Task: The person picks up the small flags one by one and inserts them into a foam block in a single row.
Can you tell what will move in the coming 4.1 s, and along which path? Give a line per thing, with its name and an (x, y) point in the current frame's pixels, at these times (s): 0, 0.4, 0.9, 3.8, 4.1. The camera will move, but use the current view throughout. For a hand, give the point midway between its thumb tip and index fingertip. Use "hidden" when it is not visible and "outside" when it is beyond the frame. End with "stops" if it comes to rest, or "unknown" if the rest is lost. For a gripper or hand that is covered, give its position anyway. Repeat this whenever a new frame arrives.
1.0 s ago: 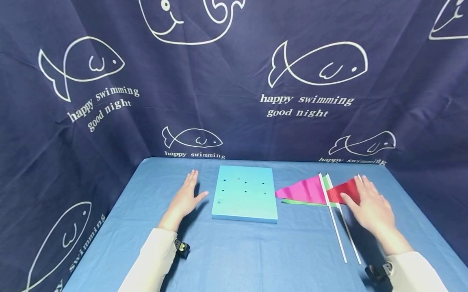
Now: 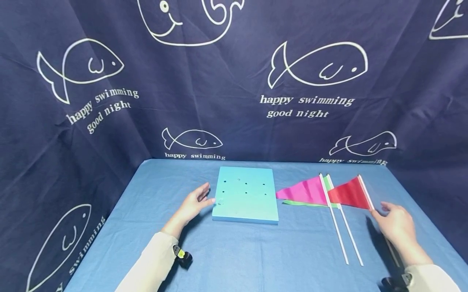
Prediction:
left hand: (216, 191) (219, 197) (221, 201) unknown
right hand: (384, 207) (388, 212) (388, 222) unknown

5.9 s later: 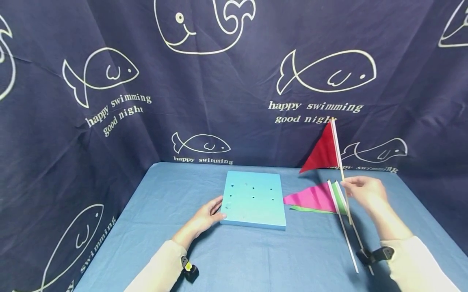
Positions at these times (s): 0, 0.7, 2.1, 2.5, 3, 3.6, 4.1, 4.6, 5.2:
red pennant flag on a stick: (330, 155) (321, 154) (294, 142) (290, 143) (285, 142) (274, 139) (271, 134) (265, 132) (257, 134)
right hand: (348, 182) (340, 181) (312, 170) (307, 171) (302, 170) (291, 165) (286, 160) (276, 159) (264, 160)

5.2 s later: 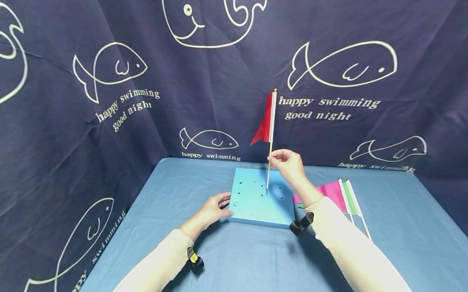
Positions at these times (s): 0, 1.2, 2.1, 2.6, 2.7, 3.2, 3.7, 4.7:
red pennant flag on a stick: (266, 131) (250, 127) (238, 135) (236, 138) stops
right hand: (273, 157) (259, 154) (245, 162) (243, 165) stops

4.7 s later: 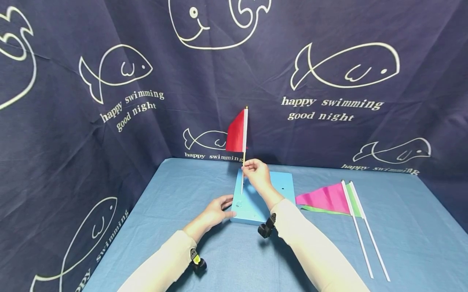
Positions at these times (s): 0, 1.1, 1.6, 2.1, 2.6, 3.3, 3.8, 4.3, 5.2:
right hand: (247, 167) (260, 164) (276, 160) (290, 163) (309, 169) (323, 176) (331, 179) (345, 187) (367, 210)

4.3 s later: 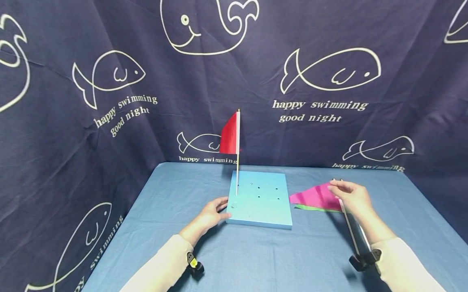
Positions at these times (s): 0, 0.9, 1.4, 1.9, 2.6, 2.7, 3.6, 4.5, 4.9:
green pennant flag on a stick: (313, 208) (313, 208) (313, 208) (346, 201) (349, 200) (349, 199) (352, 187) (357, 178) (357, 175)
right hand: (335, 185) (356, 207) (362, 217) (365, 221) (367, 220) (367, 220) (370, 208) (372, 202) (371, 197)

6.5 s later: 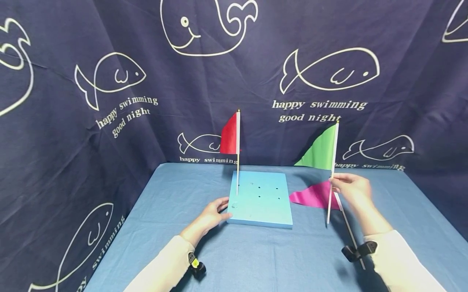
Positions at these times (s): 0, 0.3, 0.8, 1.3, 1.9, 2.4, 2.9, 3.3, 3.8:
green pennant flag on a stick: (325, 157) (321, 154) (313, 146) (302, 139) (285, 140) (269, 143) (260, 147) (257, 148) (256, 149)
right hand: (334, 178) (330, 175) (319, 167) (307, 159) (290, 159) (277, 161) (270, 165) (268, 166) (266, 167)

